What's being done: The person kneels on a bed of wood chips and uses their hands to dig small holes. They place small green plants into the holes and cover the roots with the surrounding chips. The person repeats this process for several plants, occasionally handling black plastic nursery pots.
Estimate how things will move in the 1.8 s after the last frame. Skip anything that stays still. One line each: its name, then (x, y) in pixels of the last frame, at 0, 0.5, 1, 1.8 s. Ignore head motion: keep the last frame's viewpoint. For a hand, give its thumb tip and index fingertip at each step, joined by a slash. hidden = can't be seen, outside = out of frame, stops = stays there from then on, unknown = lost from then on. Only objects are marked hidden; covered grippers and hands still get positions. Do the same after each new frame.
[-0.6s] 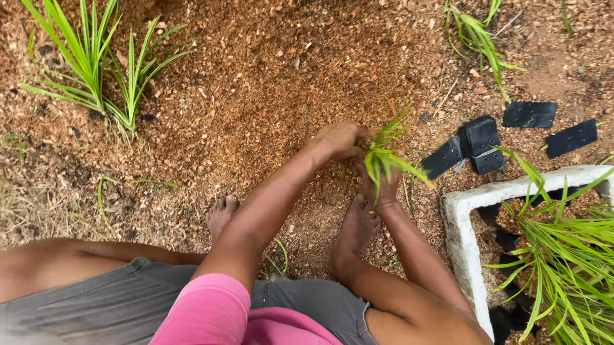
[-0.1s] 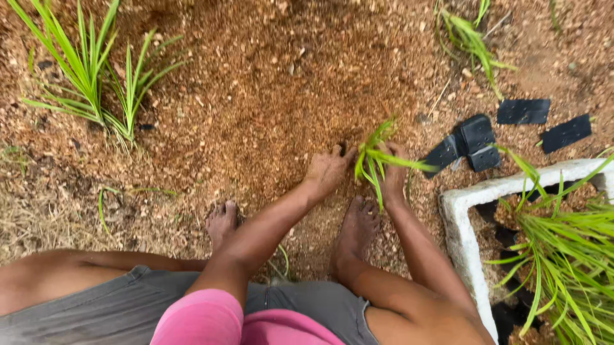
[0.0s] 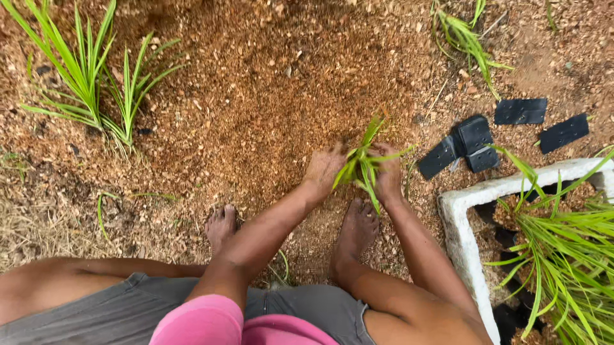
small green seedling: (362, 156) (363, 161) (357, 153) (377, 142)
left hand: (340, 164)/(349, 152) (341, 141)/(347, 141) (351, 147)/(346, 132) (355, 163)/(355, 146)
right hand: (366, 158)/(368, 151) (369, 173)/(371, 150) (362, 163)/(366, 145) (367, 149)/(384, 140)

